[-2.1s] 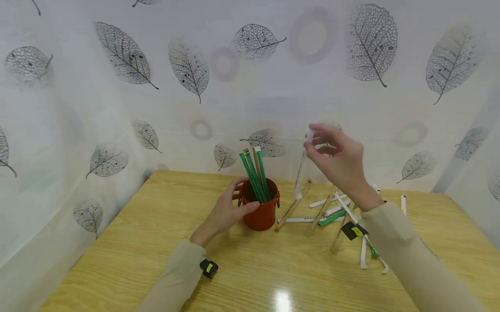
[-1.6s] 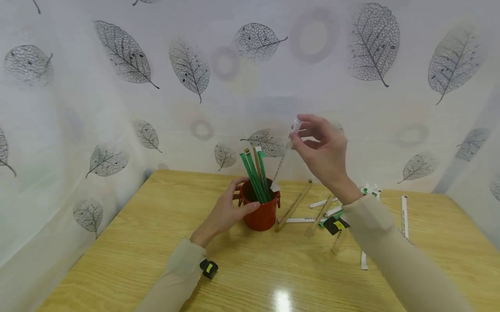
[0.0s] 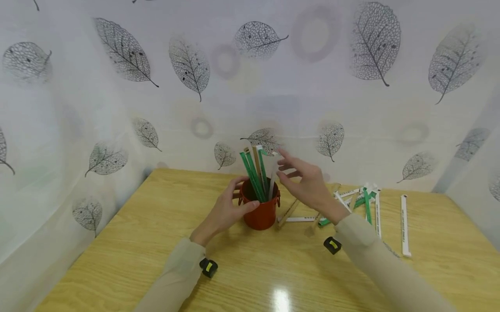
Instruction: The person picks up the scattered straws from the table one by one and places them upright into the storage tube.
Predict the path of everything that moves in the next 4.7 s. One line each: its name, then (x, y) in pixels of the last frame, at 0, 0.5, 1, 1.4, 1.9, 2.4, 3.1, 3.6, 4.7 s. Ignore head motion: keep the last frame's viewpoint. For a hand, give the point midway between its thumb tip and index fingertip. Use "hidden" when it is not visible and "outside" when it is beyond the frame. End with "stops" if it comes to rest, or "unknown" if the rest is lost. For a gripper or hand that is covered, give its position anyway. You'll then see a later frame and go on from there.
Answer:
white paper-wrapped straw: (358, 225) (358, 225) (358, 225) (358, 225) (358, 221) (356, 220) (339, 199) (320, 171) (275, 174)
right hand: (279, 162) (318, 177) (338, 199) (337, 200) (341, 191) (342, 176) (343, 157) (330, 142) (282, 144)

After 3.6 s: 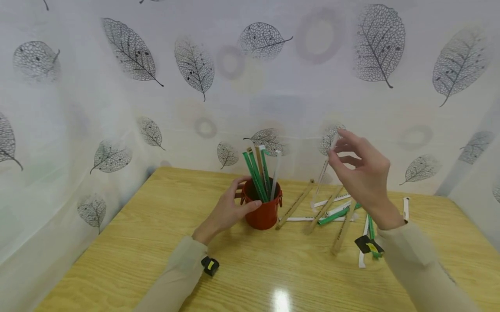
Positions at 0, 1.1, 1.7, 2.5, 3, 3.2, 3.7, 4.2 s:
white paper-wrapped straw: (323, 172) (278, 174) stops
right hand: (333, 143) (286, 144) (279, 160) (288, 164) (319, 217) (324, 225) (324, 225) (327, 209)

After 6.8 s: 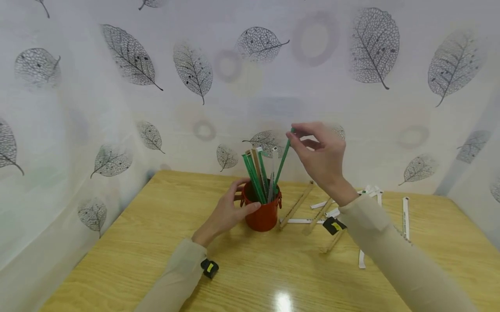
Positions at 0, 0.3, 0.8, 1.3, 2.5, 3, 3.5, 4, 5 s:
green paper-wrapped straw: (283, 161) (280, 171) (277, 179) stops
brown paper-wrapped straw: (324, 209) (324, 209) (324, 209) (324, 209) (328, 207) (328, 199) (332, 182) (317, 166) (283, 165)
right hand: (290, 131) (281, 148) (277, 165) (286, 168) (312, 230) (318, 200) (333, 158) (329, 134) (288, 138)

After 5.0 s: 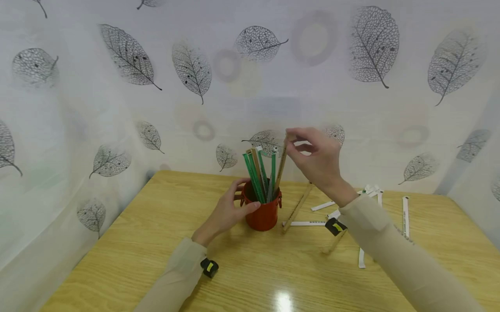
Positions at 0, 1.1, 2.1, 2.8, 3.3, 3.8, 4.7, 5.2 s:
brown paper-wrapped straw: (282, 165) (277, 179) stops
brown paper-wrapped straw: (297, 207) (297, 207) (297, 206) (309, 210) (309, 215) (316, 194) (291, 150) (281, 167)
right hand: (287, 137) (277, 169) (290, 221) (295, 238) (302, 220) (317, 178) (301, 123) (285, 148)

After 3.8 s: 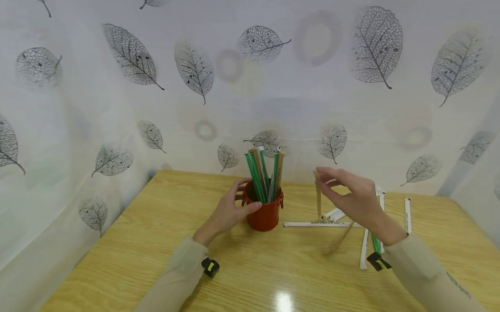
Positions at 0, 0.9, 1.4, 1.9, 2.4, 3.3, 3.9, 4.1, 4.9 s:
brown paper-wrapped straw: (318, 194) (293, 150) (283, 168) (281, 178) stops
white paper-wrapped straw: (323, 224) (323, 224) (323, 224) (323, 224) (323, 224) (327, 225) (325, 211) (337, 204) (367, 191)
right hand: (319, 179) (304, 123) (287, 148) (283, 171) (288, 169) (299, 231) (301, 203) (317, 183) (391, 173)

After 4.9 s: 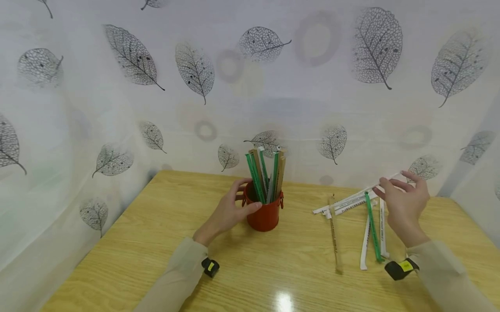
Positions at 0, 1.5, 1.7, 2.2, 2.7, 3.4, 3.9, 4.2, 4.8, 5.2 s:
white paper-wrapped straw: (367, 192) (289, 165) (285, 174) (280, 182) stops
brown paper-wrapped straw: (334, 234) (334, 234) (334, 234) (334, 234) (334, 234) (335, 234) (335, 234) (338, 229) (339, 194) (330, 185)
right hand: (391, 174) (296, 140) (290, 149) (280, 170) (290, 167) (331, 200) (333, 199) (334, 193) (344, 165) (336, 162)

